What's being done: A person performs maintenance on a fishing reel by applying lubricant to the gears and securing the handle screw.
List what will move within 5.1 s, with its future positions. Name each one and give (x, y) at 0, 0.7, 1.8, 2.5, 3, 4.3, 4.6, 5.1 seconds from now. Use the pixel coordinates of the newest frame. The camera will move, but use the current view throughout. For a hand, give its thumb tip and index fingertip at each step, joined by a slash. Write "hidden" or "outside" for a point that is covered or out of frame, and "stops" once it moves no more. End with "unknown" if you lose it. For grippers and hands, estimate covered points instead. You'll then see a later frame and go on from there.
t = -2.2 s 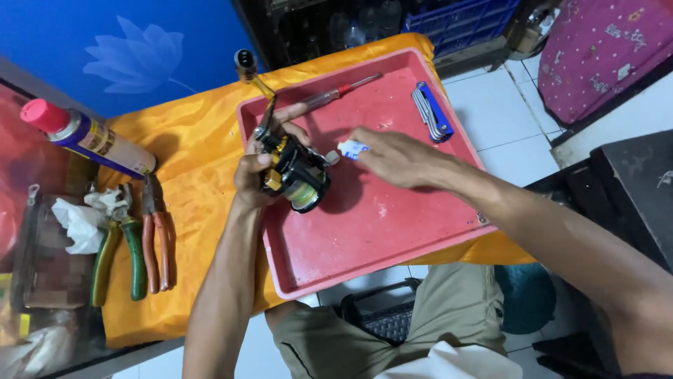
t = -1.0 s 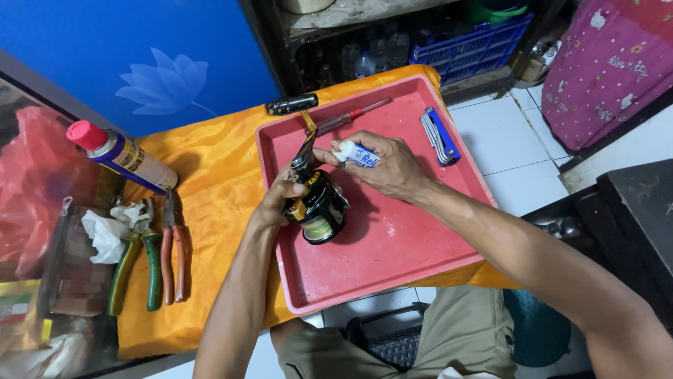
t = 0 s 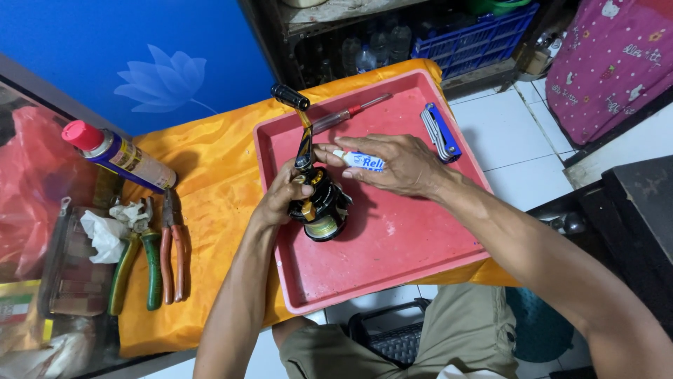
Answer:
black and gold fishing reel: (320, 204) (320, 202) (322, 202) (322, 202) (324, 205) (290, 216) (291, 167) (289, 141)
white and blue grease tube: (363, 161) (359, 157) (372, 147) (381, 123) hidden (384, 118) stops
left hand: (310, 189)/(340, 156) (316, 195)/(343, 163) (320, 204)/(347, 173) (322, 203)/(346, 174) (320, 203)/(347, 174) (214, 157)/(321, 169) (206, 156)/(313, 137) (332, 162)/(269, 109)
right hand: (347, 174)/(337, 140) (351, 169)/(340, 131) (364, 122)/(357, 127) (359, 127)/(376, 110) (385, 103)/(379, 107) (332, 182)/(342, 178) (342, 156)/(354, 155) (343, 143)/(348, 142)

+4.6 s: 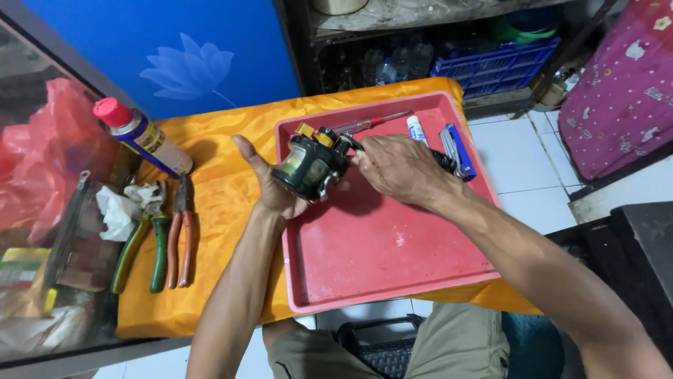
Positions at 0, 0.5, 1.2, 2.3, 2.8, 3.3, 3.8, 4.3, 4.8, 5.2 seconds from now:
black and gold fishing reel: (312, 165) (312, 141) (308, 143) (304, 140) (302, 137) (295, 136) (314, 163) (307, 145) (308, 165) (307, 166)
left hand: (234, 145)/(338, 139) (353, 165)/(297, 107) (339, 162)/(287, 127) (333, 156)/(285, 126) (331, 154)/(288, 129) (306, 126)/(299, 127) (348, 196)/(296, 137) (296, 163)/(316, 121) (304, 163)/(311, 127) (303, 168)/(311, 130)
right hand: (362, 161)/(373, 162) (365, 149)/(369, 149) (358, 151)/(347, 130) (359, 159)/(358, 138) (360, 164)/(360, 129) (397, 128)/(406, 82) (364, 176)/(369, 103) (356, 170)/(359, 144) (349, 181)/(352, 167) (349, 181)/(355, 165)

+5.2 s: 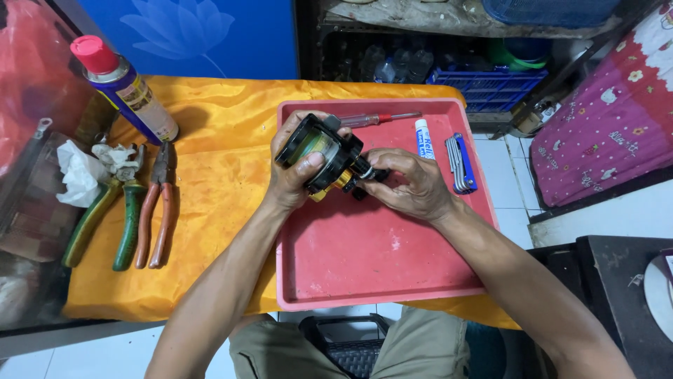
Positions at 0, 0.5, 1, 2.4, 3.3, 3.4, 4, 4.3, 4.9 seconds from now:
left hand: (321, 158)/(328, 118) (319, 152)/(327, 114) (317, 151)/(326, 114) (317, 145)/(321, 108) (330, 149)/(324, 111) (329, 150)/(325, 111) (319, 151)/(316, 114) (316, 154)/(320, 112) (313, 147)/(316, 106)
right hand: (359, 179)/(371, 163) (358, 178)/(367, 164) (361, 178)/(364, 165) (357, 173)/(367, 155) (356, 180)/(369, 149) (357, 179)/(370, 147) (354, 177)/(363, 151) (348, 188)/(357, 162) (344, 188)/(357, 161)

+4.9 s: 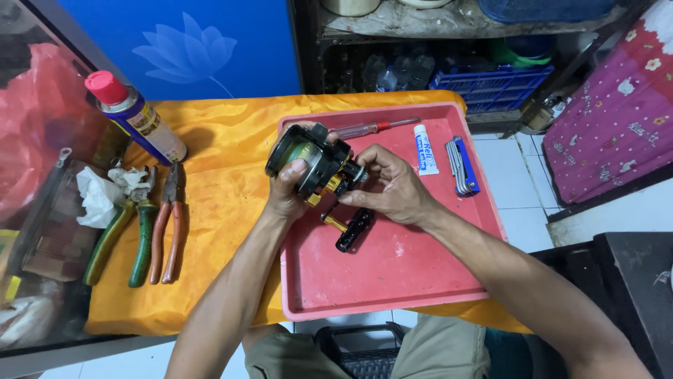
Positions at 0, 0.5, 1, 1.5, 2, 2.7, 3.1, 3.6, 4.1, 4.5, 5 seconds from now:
right hand: (343, 198)/(354, 171) (350, 188)/(343, 169) (346, 194)/(353, 166) (343, 195)/(345, 178) (341, 196)/(342, 178) (348, 193)/(350, 180) (347, 190)/(353, 173) (349, 189)/(355, 162) (349, 187)/(347, 169) (352, 185)/(349, 174) (347, 192)/(355, 172)

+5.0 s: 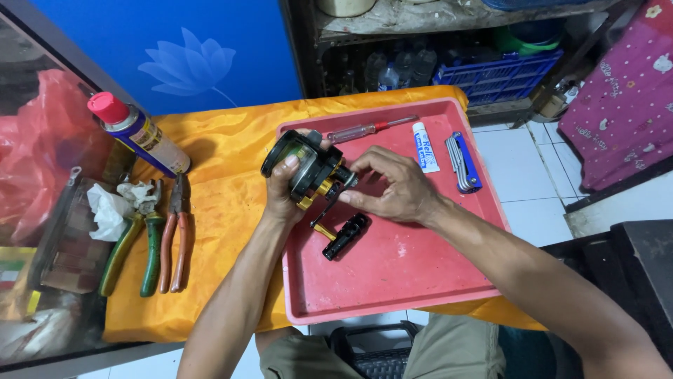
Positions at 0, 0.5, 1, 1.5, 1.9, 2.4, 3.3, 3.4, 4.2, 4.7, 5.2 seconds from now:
black and gold fishing reel: (305, 168) (306, 168) (296, 160) (304, 162) (303, 161) (302, 169) (301, 170) (301, 170) (299, 170) (298, 166) (278, 70)
left hand: (299, 157)/(315, 129) (291, 160)/(313, 126) (277, 139)/(300, 127) (280, 134)/(317, 138) (275, 132)/(312, 137) (277, 150)/(307, 134) (278, 163)/(293, 135) (280, 162)/(293, 135) (282, 163)/(296, 135) (270, 139)/(295, 128) (237, 51)/(272, 37)
right hand: (343, 196)/(351, 175) (336, 201)/(338, 185) (335, 186)/(331, 161) (338, 192)/(337, 169) (337, 195)/(338, 169) (341, 200)/(337, 185) (342, 189)/(341, 165) (343, 192)/(340, 168) (339, 210)/(334, 177) (351, 189)/(346, 161) (357, 177)/(355, 149)

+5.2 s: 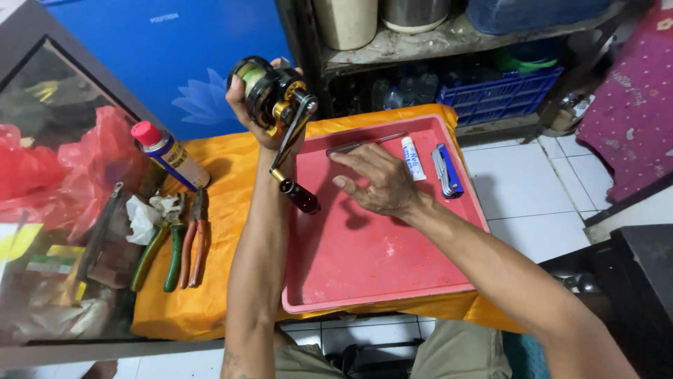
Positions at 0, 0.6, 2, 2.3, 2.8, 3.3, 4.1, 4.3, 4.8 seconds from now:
black and gold fishing reel: (269, 95) (286, 113) (315, 129) (332, 127) (324, 123) (319, 119) (323, 122) stops
left hand: (235, 81)/(264, 70) (253, 94)/(302, 86) (299, 120)/(323, 120) (313, 103)/(347, 122) (326, 106)/(329, 114) (327, 115)/(311, 108) (339, 121)/(314, 113) (341, 124)/(315, 114) (341, 124)/(320, 116)
right hand: (334, 179)/(332, 156) (329, 173)/(325, 142) (342, 131)/(344, 113) (356, 121)/(354, 115) (350, 124)/(348, 120) (356, 118)/(355, 119) (356, 117)/(352, 107) (359, 118)/(356, 113) (359, 135)/(357, 121)

